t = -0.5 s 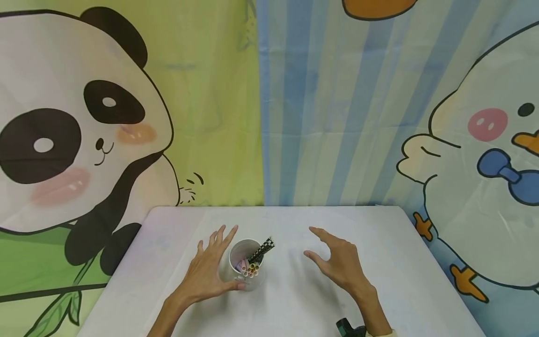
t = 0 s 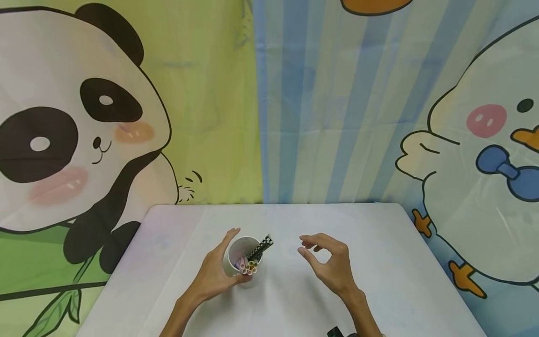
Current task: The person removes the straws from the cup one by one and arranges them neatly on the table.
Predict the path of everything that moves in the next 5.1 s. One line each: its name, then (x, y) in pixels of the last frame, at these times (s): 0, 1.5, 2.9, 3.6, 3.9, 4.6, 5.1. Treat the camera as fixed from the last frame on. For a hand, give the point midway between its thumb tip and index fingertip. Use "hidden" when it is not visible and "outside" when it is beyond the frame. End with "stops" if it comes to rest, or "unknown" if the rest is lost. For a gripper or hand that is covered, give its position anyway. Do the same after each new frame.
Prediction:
black-and-white striped straw: hidden (252, 264) (257, 263) (263, 259) (270, 254) (290, 252) (309, 243)
right hand: (298, 246) (254, 265) (259, 262) (271, 253) (281, 247) (306, 236) (325, 229)

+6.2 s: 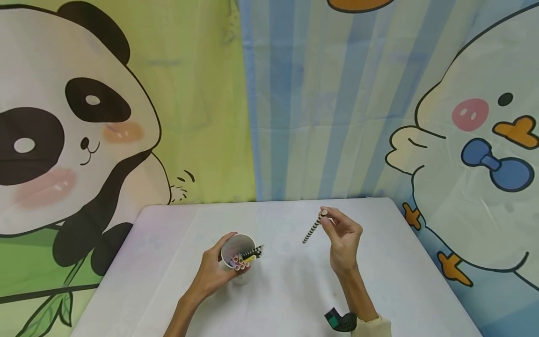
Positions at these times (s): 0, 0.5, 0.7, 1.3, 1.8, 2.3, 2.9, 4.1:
black-and-white striped straw: (313, 227) (313, 224) (314, 223) (312, 217) (309, 219) (313, 220) (308, 218) (305, 224)
right hand: (320, 215) (317, 212) (315, 210) (306, 211) (294, 217) (288, 221) (283, 221) (278, 227)

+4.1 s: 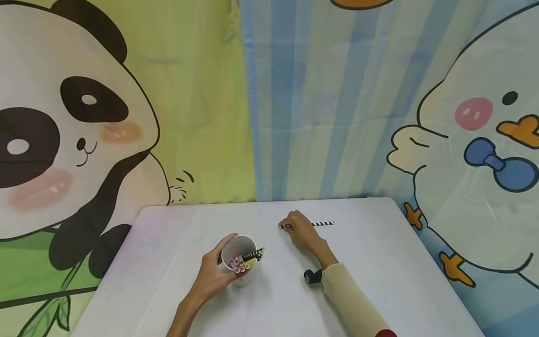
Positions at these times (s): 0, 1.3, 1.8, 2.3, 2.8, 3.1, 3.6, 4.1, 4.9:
yellow straw: (248, 263) (248, 263) (248, 263) (248, 263) (248, 263) (248, 263) (248, 263) (248, 262) (253, 252)
right hand: (279, 227) (280, 227) (280, 227) (282, 221) (278, 214) (268, 227) (252, 261) (248, 263) (254, 241)

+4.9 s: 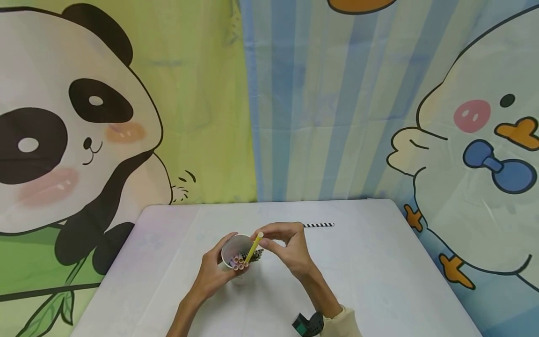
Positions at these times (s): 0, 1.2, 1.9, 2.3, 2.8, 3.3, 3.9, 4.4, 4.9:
yellow straw: (253, 250) (262, 233) (300, 217) (309, 218) (311, 221) (310, 223) (317, 227) (317, 231) (314, 234)
right hand: (253, 239) (269, 219) (304, 205) (308, 207) (302, 213) (292, 222) (288, 230) (287, 236) (285, 238)

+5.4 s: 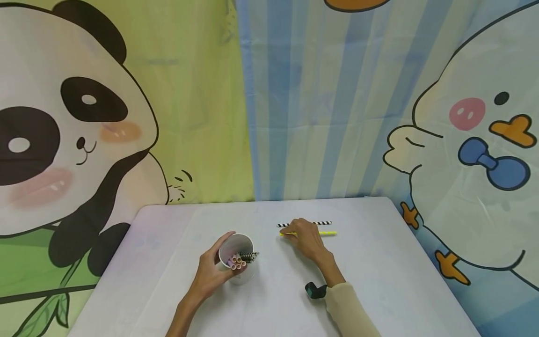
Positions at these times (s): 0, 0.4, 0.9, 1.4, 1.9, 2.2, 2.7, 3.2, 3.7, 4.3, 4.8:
right hand: (281, 236) (279, 236) (279, 236) (279, 236) (279, 236) (279, 234) (278, 227) (272, 223) (250, 253) (238, 267) (237, 266)

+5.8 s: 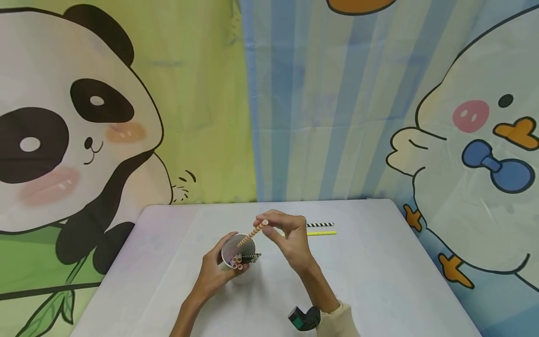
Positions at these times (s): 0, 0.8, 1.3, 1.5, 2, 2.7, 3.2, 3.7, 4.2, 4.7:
orange-and-white striped straw: (251, 235) (278, 216) (293, 217) (296, 222) (307, 231) (315, 239) (311, 243) stops
right hand: (255, 224) (285, 207) (284, 216) (282, 221) (284, 232) (287, 244) (283, 246) stops

